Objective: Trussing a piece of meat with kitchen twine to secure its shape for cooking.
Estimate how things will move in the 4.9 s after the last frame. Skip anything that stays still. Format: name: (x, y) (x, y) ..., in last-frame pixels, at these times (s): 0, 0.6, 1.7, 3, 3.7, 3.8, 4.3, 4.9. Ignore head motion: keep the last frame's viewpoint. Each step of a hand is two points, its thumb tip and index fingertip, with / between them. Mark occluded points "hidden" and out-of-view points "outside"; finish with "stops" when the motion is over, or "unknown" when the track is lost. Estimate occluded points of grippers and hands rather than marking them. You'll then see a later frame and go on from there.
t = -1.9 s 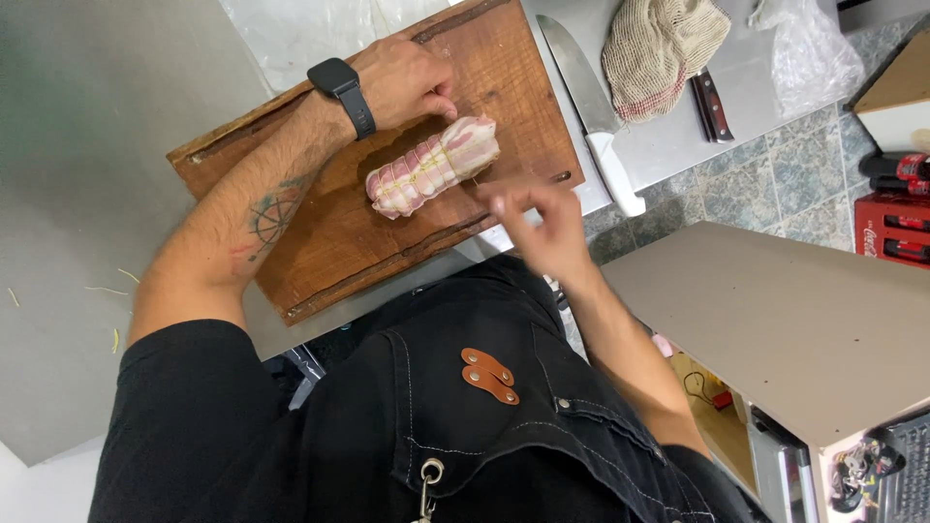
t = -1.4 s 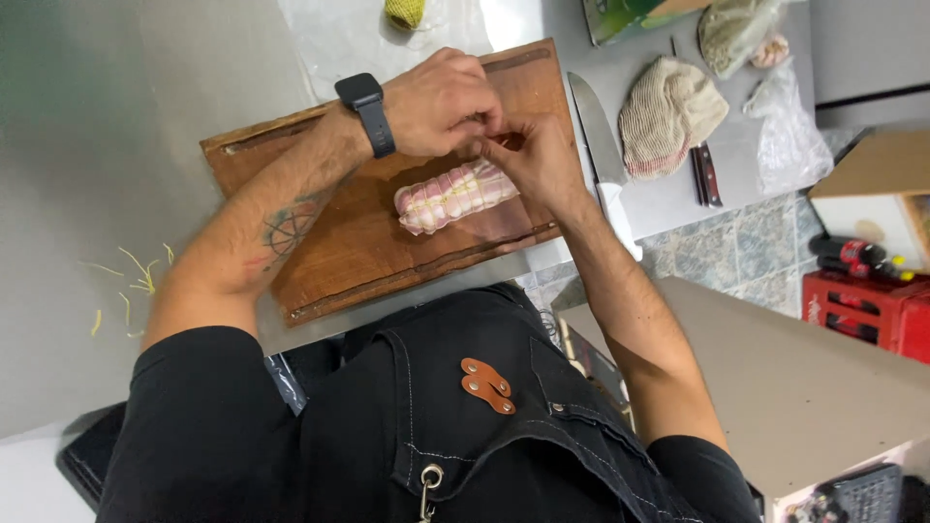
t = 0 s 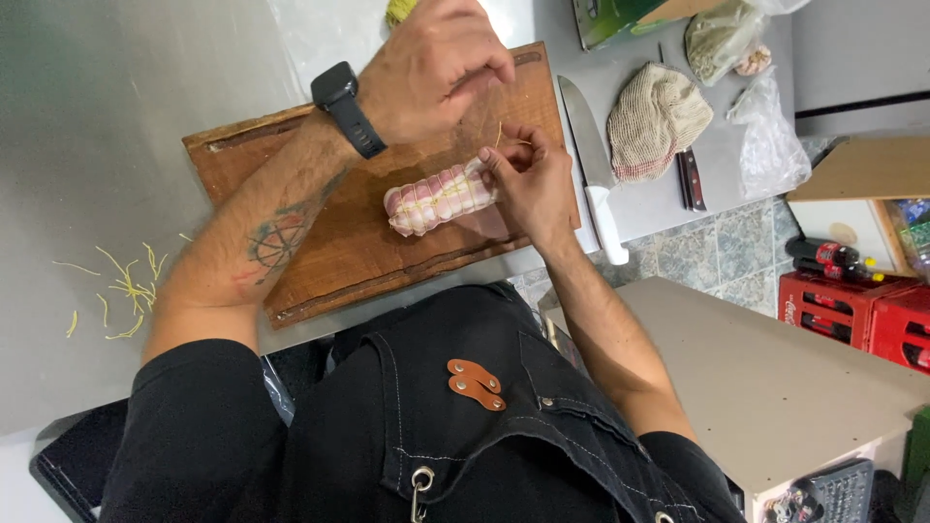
strand of yellow twine: (498, 137) hidden (463, 130) (459, 142) stops
left hand: (499, 77)/(506, 81) (521, 94)/(503, 97) (474, 154)/(477, 156) (494, 177)/(492, 177) (479, 199)/(485, 213) (484, 200)/(489, 212) (488, 200)/(488, 222) (490, 201)/(480, 211)
right hand: (480, 153)/(500, 132) (469, 142)/(490, 172) (494, 144)/(483, 130) (496, 167)/(492, 163) (488, 135)/(474, 138) (487, 133)/(477, 138) (488, 123)/(468, 125) (516, 198)/(518, 189)

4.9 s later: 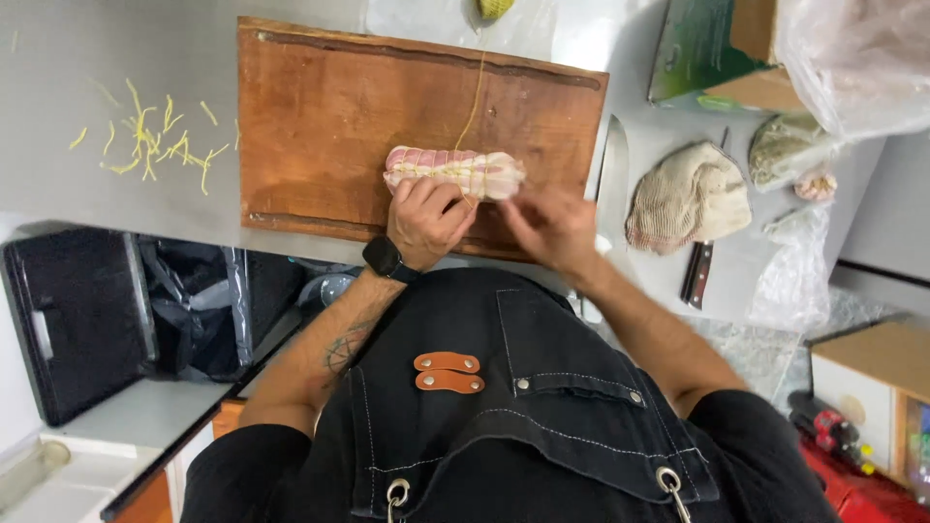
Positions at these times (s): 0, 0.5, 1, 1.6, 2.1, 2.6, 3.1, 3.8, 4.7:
left hand: (476, 202)/(464, 207) (478, 206)/(462, 203) (471, 204)/(457, 203) (474, 205)/(459, 205) (473, 204)/(462, 202) (475, 203)/(463, 205) (466, 200)/(464, 205) (476, 200)/(468, 208) (475, 179)/(469, 179)
right hand: (505, 211)/(510, 203) (480, 208)/(477, 214) (473, 211)/(474, 210) (477, 211)/(483, 199) (492, 204)/(496, 187) (508, 161)/(524, 159) (510, 149)/(511, 122) (478, 197)/(476, 193) (477, 181)/(482, 178)

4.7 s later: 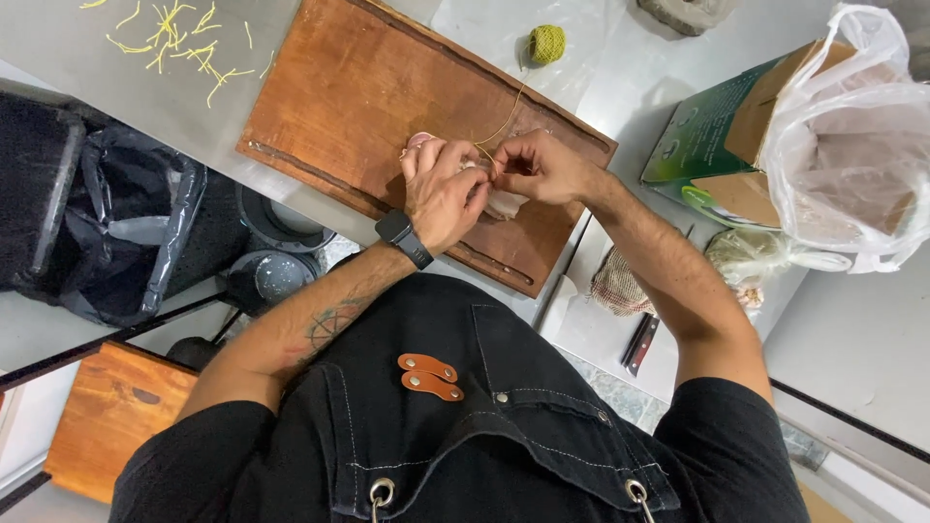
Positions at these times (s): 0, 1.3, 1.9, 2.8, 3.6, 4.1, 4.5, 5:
bacon-wrapped meat roll: (464, 176) (463, 175) (462, 172) (477, 177) (468, 179) (485, 185) (469, 178) (469, 178)
white-handled chef's knife: (567, 279) (567, 279) (567, 279) (590, 266) (514, 250) (496, 242) (550, 270) (595, 275)
strand of yellow twine: (487, 142) (488, 146) (488, 147) (515, 123) (519, 127) (538, 123) (498, 146) (498, 146)
left hand: (485, 184)/(480, 183) (493, 192)/(486, 191) (485, 210)/(473, 211) (485, 207)/(499, 180) (495, 172)/(485, 155) (512, 184)/(497, 169) (485, 130)/(491, 116) (226, 9)/outside
right hand: (490, 184)/(495, 183) (491, 182)/(496, 183) (499, 172)/(503, 176) (551, 288)/(582, 274) (498, 263)/(526, 227) (478, 241)/(518, 211) (531, 274)/(577, 247) (572, 298)/(596, 283)

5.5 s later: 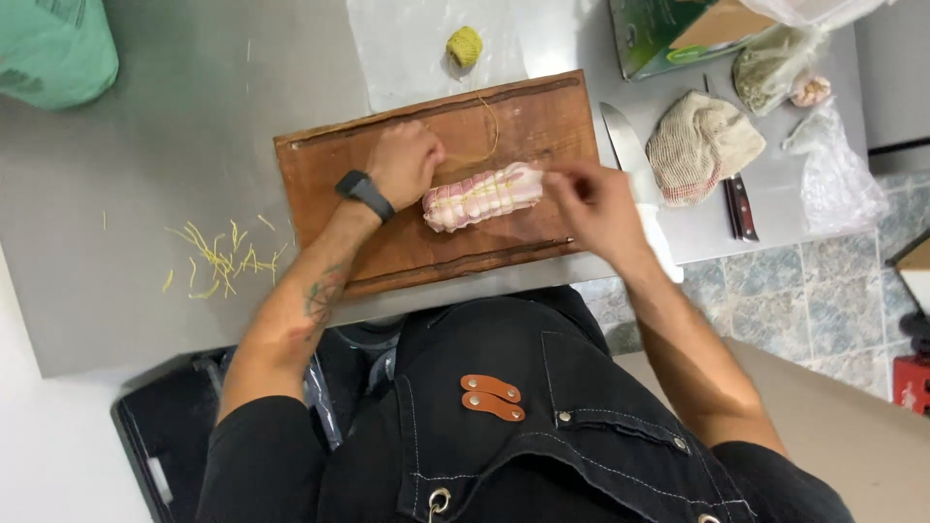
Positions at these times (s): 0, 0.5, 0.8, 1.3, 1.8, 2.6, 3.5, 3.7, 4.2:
strand of yellow twine: (480, 153) (554, 152) (591, 142) (550, 195) (531, 210) (532, 215) (504, 138) (499, 130) (498, 129)
left hand: (443, 160)/(434, 162) (541, 148)/(551, 112) (552, 138)/(543, 145) (521, 162)/(511, 154) (512, 155)/(493, 151) (512, 158)/(493, 154) (514, 131)/(517, 135) (496, 120)/(480, 144) (512, 173)/(509, 171)
right hand: (542, 180)/(539, 171) (516, 156)/(521, 169) (589, 167)/(586, 163) (546, 235)/(543, 227) (528, 239)/(525, 240) (534, 255)/(551, 271) (505, 142)/(498, 148) (506, 139)/(505, 152) (516, 139)/(509, 146)

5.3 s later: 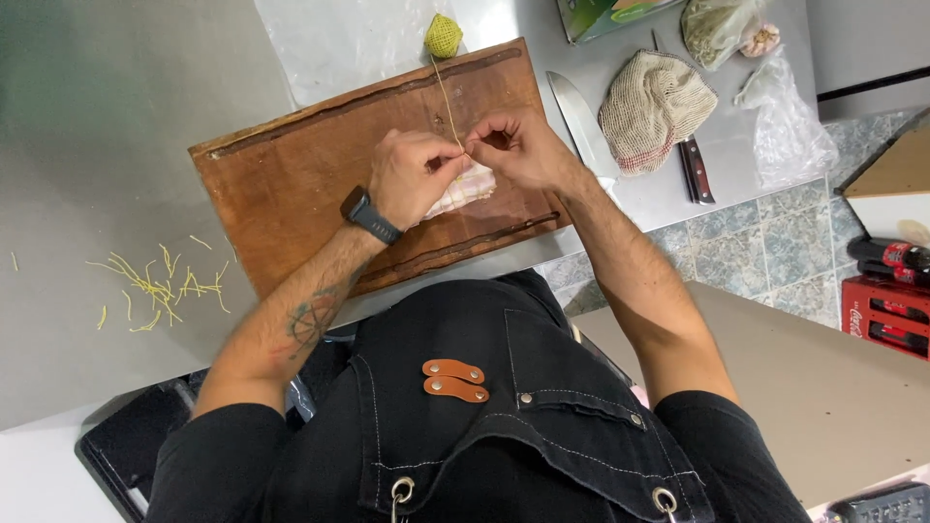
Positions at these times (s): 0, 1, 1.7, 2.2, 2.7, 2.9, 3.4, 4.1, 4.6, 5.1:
strand of yellow twine: (456, 138) (466, 136) (457, 143) (455, 140) (460, 153) (461, 153) (464, 150) (462, 144) (471, 147) (474, 153)
left hand: (464, 161)/(463, 159) (469, 187)/(463, 206) (468, 175)/(465, 181) (457, 152)/(452, 148) (462, 172)/(460, 174) (467, 168)/(460, 172) (459, 169)/(457, 171) (457, 165)/(462, 153) (463, 162)/(475, 162) (470, 160)/(477, 179)
right hand: (462, 153)/(460, 153) (464, 110)/(471, 119) (459, 134)/(455, 124) (463, 172)/(464, 169) (463, 164)/(463, 164) (463, 164)/(463, 166) (460, 160)/(464, 162) (469, 152)/(464, 155) (470, 162)/(470, 160) (470, 160)/(472, 156)

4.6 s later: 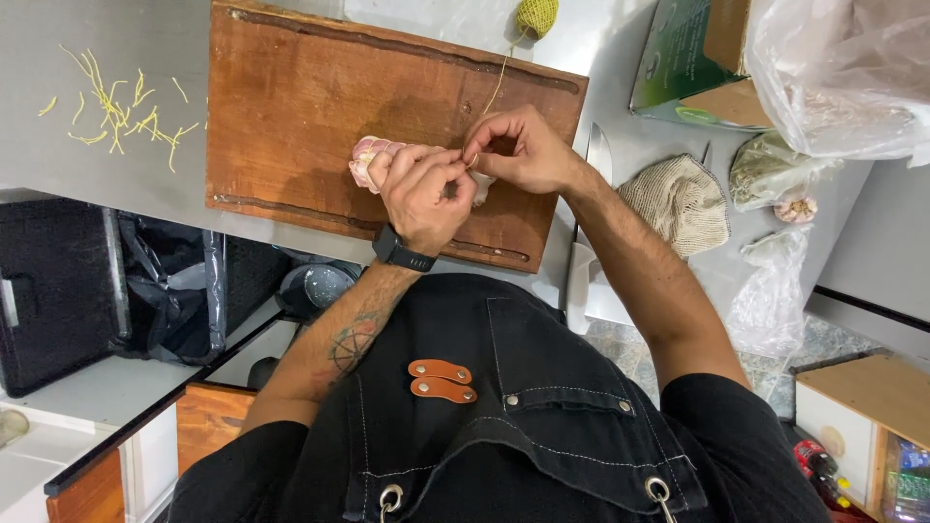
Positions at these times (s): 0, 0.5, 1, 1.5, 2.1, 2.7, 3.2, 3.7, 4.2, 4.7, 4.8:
bacon-wrapped meat roll: (420, 170) (420, 169) (422, 169) (422, 169) (422, 169) (445, 177) (432, 180) (431, 176) (432, 175) (426, 169) (426, 169)
strand of yellow twine: (471, 154) (470, 161) (473, 152) (469, 155) (470, 149) (504, 129) (488, 142) (475, 137) (467, 145) (460, 135) (459, 134)
left hand: (456, 164)/(466, 171) (462, 166)/(459, 187) (462, 198)/(454, 220) (446, 189)/(443, 212) (456, 198)/(453, 222) (463, 163)/(492, 162) (467, 157)/(472, 156) (454, 172)/(463, 170) (456, 154)/(448, 148) (442, 186)/(430, 184) (439, 179)/(431, 176)
right hand: (463, 167)/(464, 166) (465, 165)/(468, 163) (472, 141)/(472, 143) (469, 143)/(469, 143) (466, 128)/(461, 129) (579, 247)/(599, 227) (467, 198)/(483, 161) (477, 172)/(483, 167) (448, 214)/(453, 216) (485, 180)/(476, 171) (485, 170)/(479, 163)

